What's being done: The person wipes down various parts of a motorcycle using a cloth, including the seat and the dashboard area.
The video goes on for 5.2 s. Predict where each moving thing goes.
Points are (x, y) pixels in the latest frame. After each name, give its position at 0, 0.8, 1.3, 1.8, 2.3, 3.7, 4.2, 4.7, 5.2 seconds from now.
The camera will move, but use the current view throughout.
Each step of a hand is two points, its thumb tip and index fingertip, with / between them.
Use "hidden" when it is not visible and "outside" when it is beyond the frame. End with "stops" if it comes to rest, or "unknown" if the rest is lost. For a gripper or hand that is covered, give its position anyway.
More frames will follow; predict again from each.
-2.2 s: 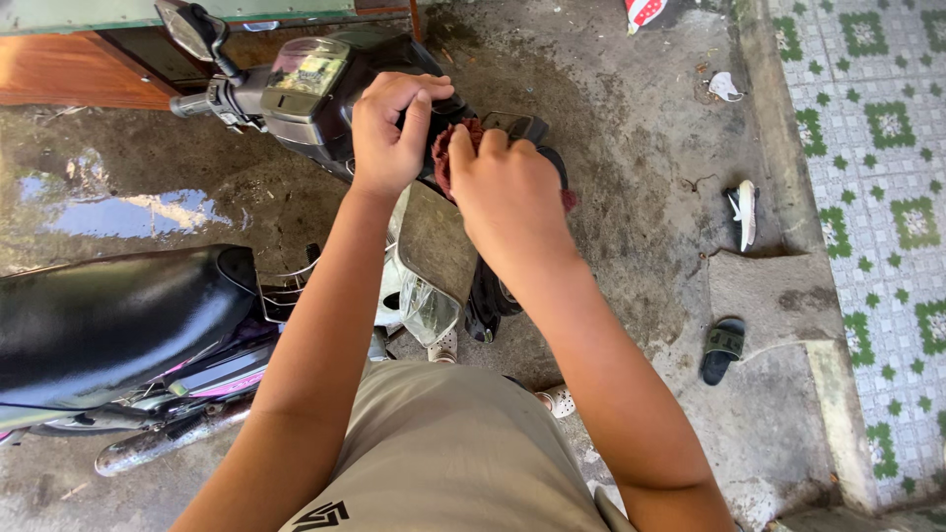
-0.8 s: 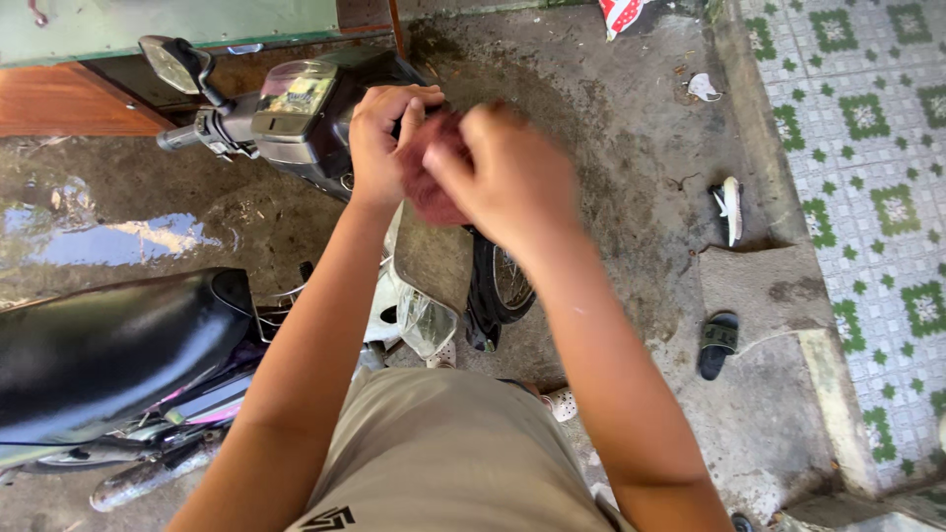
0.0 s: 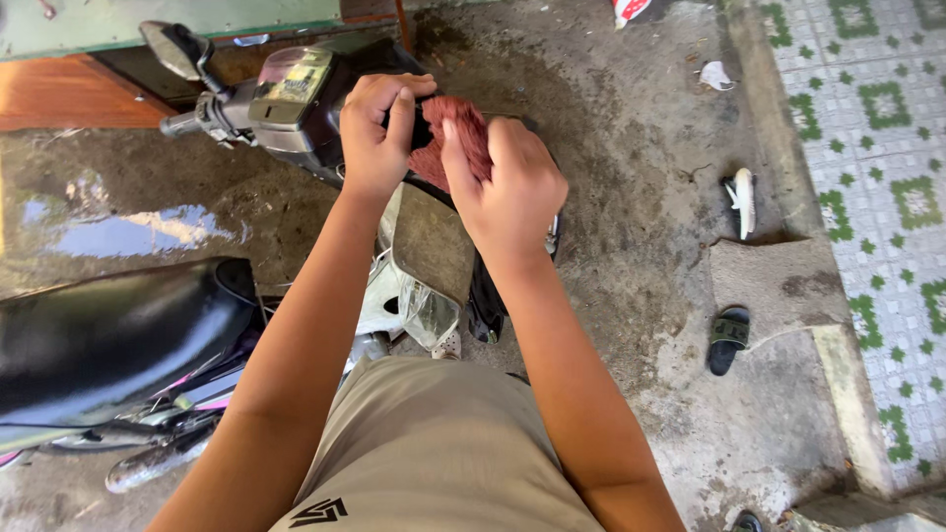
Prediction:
dark red cloth: (449, 142) (509, 155) (437, 170) (521, 248) (518, 254) (340, 247) (305, 97) (258, 109) (259, 152)
left hand: (408, 90)/(425, 88) (404, 94)/(421, 91) (404, 99)/(423, 96) (402, 96)/(421, 93) (388, 112)/(408, 107) (310, 229)/(292, 231) (317, 112)/(300, 71) (256, 94)/(252, 93) (288, 160)/(226, 125)
right hand: (452, 129)/(485, 150) (440, 174)/(438, 149) (457, 182)/(460, 154) (547, 219)/(534, 212) (549, 223)/(538, 219) (604, 134)/(537, 119) (342, 181)/(338, 116) (353, 196)/(330, 117) (365, 198)/(326, 96)

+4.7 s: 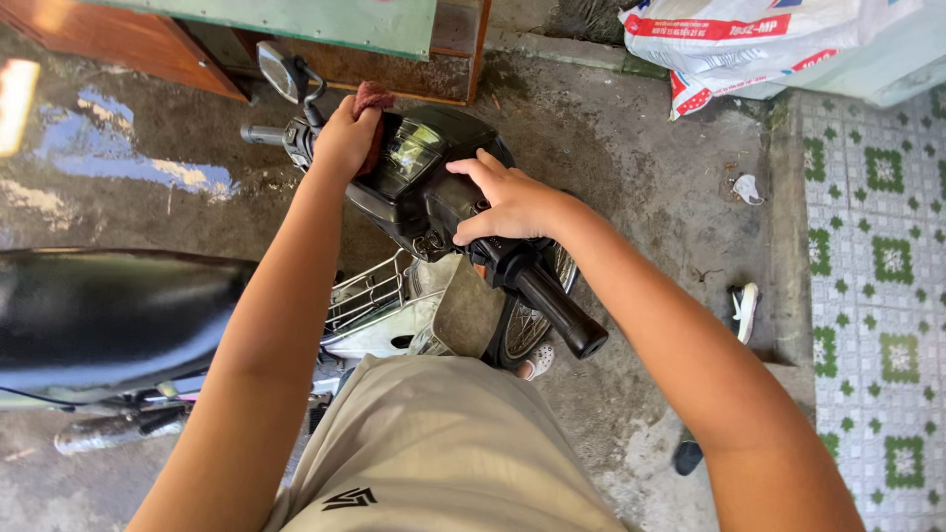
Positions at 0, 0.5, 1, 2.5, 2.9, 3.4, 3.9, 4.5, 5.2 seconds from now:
dark red cloth: (370, 118) (375, 172) (406, 189) (405, 150) (368, 157) (369, 158) (352, 169) (329, 170) (385, 114)
left hand: (375, 106)/(367, 101) (397, 186)/(357, 142) (421, 202)/(418, 161) (408, 161)/(407, 119) (361, 161)/(354, 132) (390, 172)/(374, 135) (358, 180)/(352, 156) (311, 152)/(332, 149) (415, 148)/(382, 119)
right hand: (459, 246)/(451, 160) (463, 246)/(451, 137) (456, 240)/(434, 128) (452, 241)/(443, 131) (452, 242)/(438, 127) (451, 241)/(442, 128) (449, 239)/(437, 124) (447, 238)/(434, 124) (433, 232)/(439, 117)

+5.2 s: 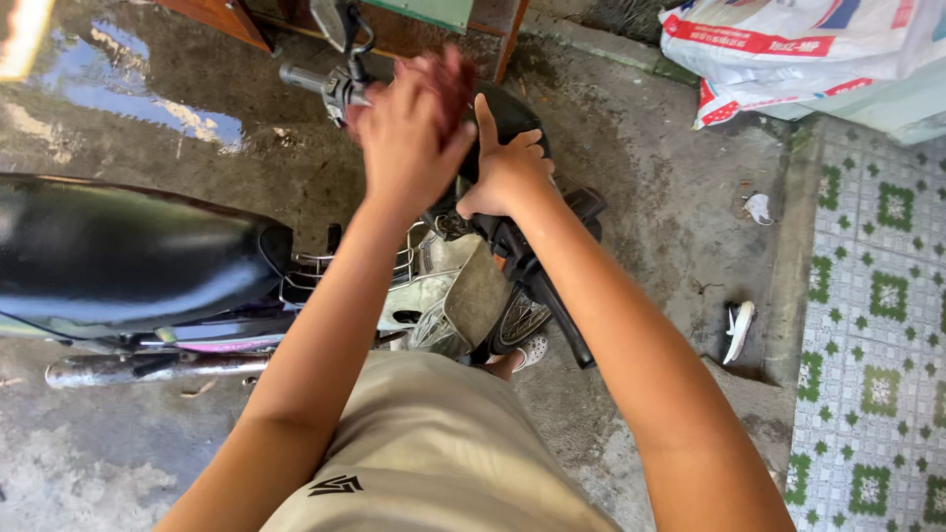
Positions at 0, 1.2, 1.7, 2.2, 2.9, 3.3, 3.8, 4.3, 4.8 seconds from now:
dark red cloth: (436, 89) (457, 145) (456, 97) (456, 123) (450, 93) (418, 143) (461, 181) (464, 130) (444, 104)
left hand: (463, 128)/(431, 94) (482, 162)/(468, 154) (479, 99)/(459, 87) (477, 142)/(463, 129) (469, 92)/(459, 87) (435, 164)/(425, 127) (490, 197)/(502, 159) (479, 97)/(470, 80) (440, 75)/(442, 85)
right hand: (470, 218)/(489, 97) (470, 212)/(512, 108) (482, 214)/(517, 109) (485, 213)/(522, 105) (486, 217)/(520, 113) (481, 217)/(516, 110) (479, 189)/(511, 108) (482, 206)/(514, 105) (483, 209)/(516, 105)

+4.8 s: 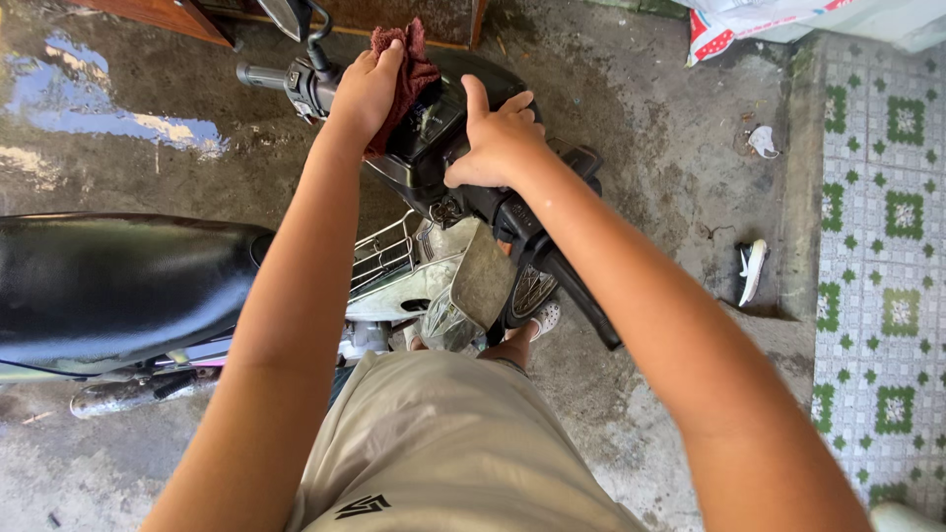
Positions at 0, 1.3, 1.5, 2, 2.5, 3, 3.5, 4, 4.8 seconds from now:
dark red cloth: (402, 77) (400, 90) (378, 120) (402, 110) (440, 54) (406, 66) (389, 162) (348, 186) (483, 90)
left hand: (392, 45)/(398, 55) (391, 68)/(403, 56) (363, 106)/(370, 78) (422, 110)/(406, 67) (447, 40)/(440, 25) (404, 46)/(389, 54) (394, 163)/(386, 128) (307, 173)/(333, 148) (468, 141)/(457, 93)
right hand: (452, 188)/(476, 70) (448, 182)/(475, 66) (449, 183)/(474, 64) (438, 171)/(465, 64) (433, 177)/(470, 71) (435, 184)/(467, 70) (440, 181)/(473, 72) (423, 169)/(444, 77) (447, 123)/(466, 69)

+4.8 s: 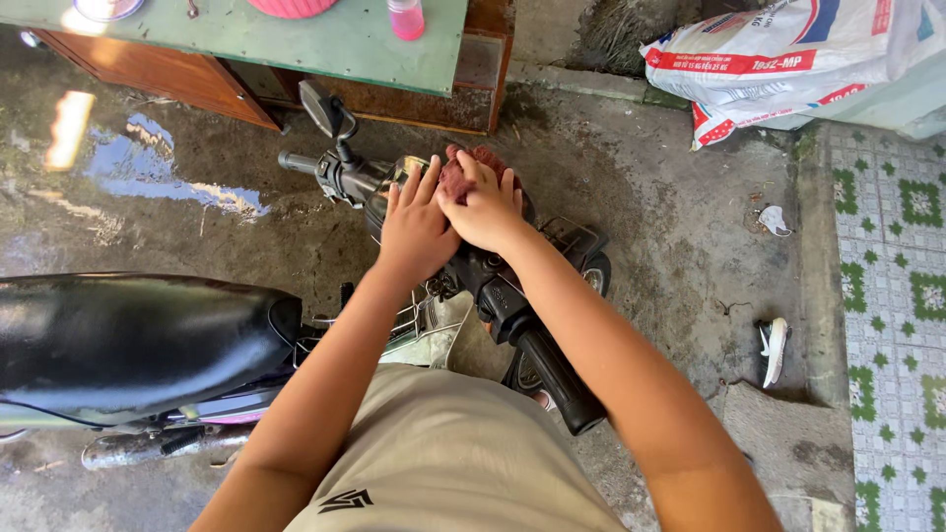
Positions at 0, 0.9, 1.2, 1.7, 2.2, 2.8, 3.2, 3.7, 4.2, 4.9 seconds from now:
dark red cloth: (473, 171) (499, 195) (485, 173) (512, 175) (513, 328) (594, 267) (505, 247) (499, 225) (522, 245) (585, 382)
left hand: (456, 215)/(449, 174) (439, 208)/(449, 180) (439, 206)/(448, 179) (448, 193)/(452, 164) (444, 193)/(448, 168) (441, 198)/(445, 173) (439, 194)/(444, 170) (437, 193)/(441, 169) (440, 195)/(443, 171) (588, 313)/(552, 307)
right hand: (440, 198)/(460, 154) (500, 220)/(488, 191) (471, 183)/(471, 171) (500, 193)/(502, 180) (550, 277)/(510, 270) (642, 236)/(593, 224) (495, 314)/(487, 258) (469, 286)/(485, 193) (517, 295)/(514, 243) (587, 394)/(572, 366)

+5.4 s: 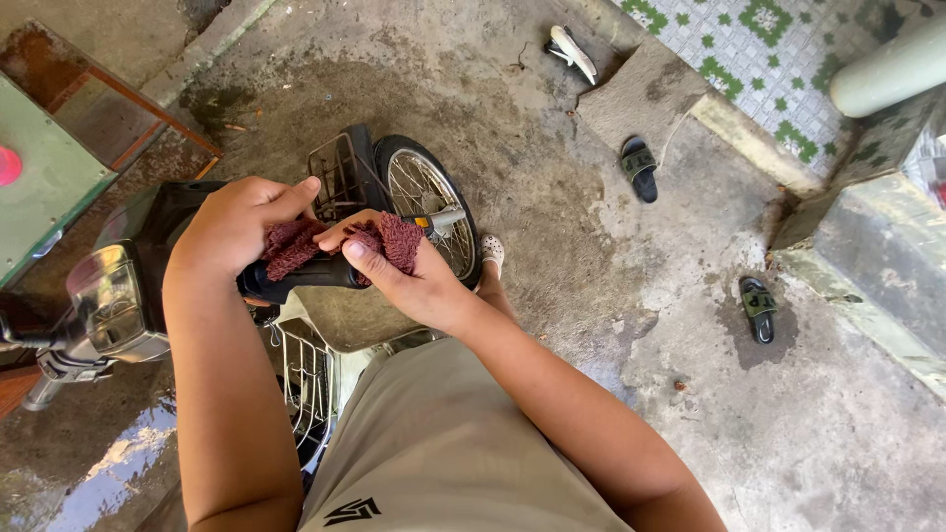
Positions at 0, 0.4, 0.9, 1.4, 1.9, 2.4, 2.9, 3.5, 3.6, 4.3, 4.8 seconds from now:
dark red cloth: (337, 244) (351, 243) (318, 268) (371, 249) (378, 210) (368, 154) (274, 203) (337, 226) (340, 224) (308, 222) (165, 269)
left hand: (314, 183)/(305, 223) (330, 188)/(340, 201) (306, 238)/(319, 241) (343, 184)/(325, 206) (336, 169)/(330, 189) (267, 161)/(281, 176) (317, 223)/(305, 196) (310, 234)/(307, 204) (310, 234)/(308, 205) (284, 235)/(281, 213) (111, 266)/(109, 256)
right hand: (352, 243)/(330, 242) (357, 249)/(342, 249) (320, 289)/(325, 262) (320, 271)/(335, 248) (366, 202)/(366, 199) (392, 114)/(361, 128) (333, 285)/(275, 261) (490, 264)/(383, 175) (494, 262)/(389, 168) (381, 307)/(300, 223) (311, 317)/(252, 219)

